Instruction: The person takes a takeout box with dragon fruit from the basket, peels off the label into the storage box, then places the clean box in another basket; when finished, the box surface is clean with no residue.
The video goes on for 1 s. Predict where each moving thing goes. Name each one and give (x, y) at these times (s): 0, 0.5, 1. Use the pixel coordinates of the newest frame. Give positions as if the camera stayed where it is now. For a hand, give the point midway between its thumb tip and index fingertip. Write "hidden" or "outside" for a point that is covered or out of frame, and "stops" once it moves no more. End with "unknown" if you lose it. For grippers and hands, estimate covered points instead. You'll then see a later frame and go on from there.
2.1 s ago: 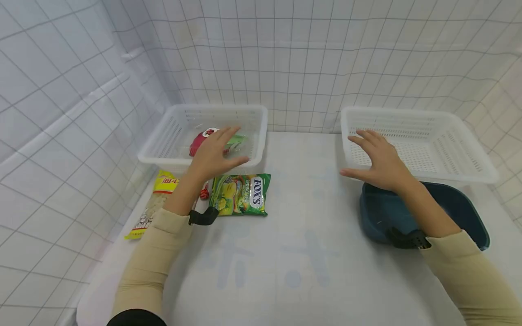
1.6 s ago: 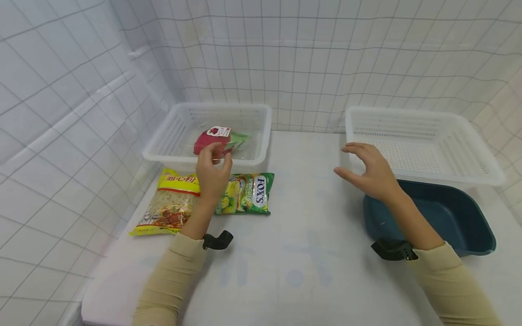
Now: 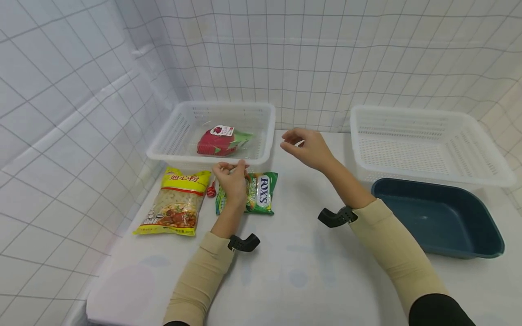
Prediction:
right hand: (275, 142) (252, 127) (241, 127)

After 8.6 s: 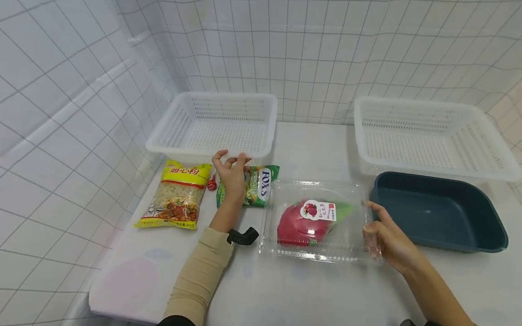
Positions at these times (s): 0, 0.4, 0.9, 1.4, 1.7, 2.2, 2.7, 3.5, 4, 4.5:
left hand: (226, 152) (226, 152) (227, 152) (233, 152) (234, 157) (248, 179) (255, 198) (259, 205) stops
right hand: (355, 216) (350, 219) (349, 222) (353, 222) (355, 224) (355, 210) (329, 215) (322, 215) stops

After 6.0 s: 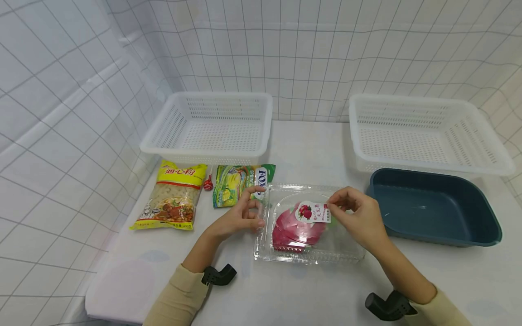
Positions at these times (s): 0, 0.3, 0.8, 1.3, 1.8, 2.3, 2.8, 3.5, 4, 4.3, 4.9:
white and red fruit label sticker: (313, 213) (319, 212) (339, 206) (356, 199) (372, 194) (388, 191) (399, 199) (397, 206) stops
right hand: (321, 205) (327, 203) (348, 197) (365, 192) (382, 188) (399, 186) (406, 192) (401, 199) (399, 201) (400, 202) (408, 196)

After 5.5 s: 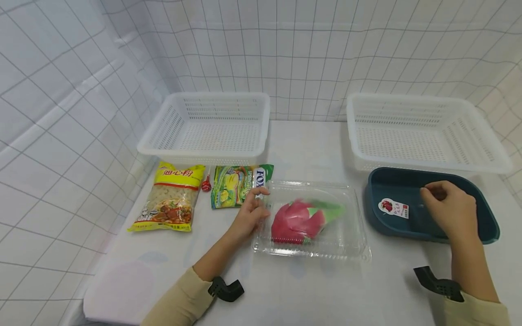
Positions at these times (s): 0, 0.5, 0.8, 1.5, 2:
clear plastic takeout box with dragon fruit: (311, 220) (317, 207) (325, 192) (342, 157) (364, 128)
left hand: (260, 201) (265, 189) (271, 173) (280, 136) (301, 104)
right hand: (417, 189) (429, 180) (444, 170) (436, 164) (438, 164)

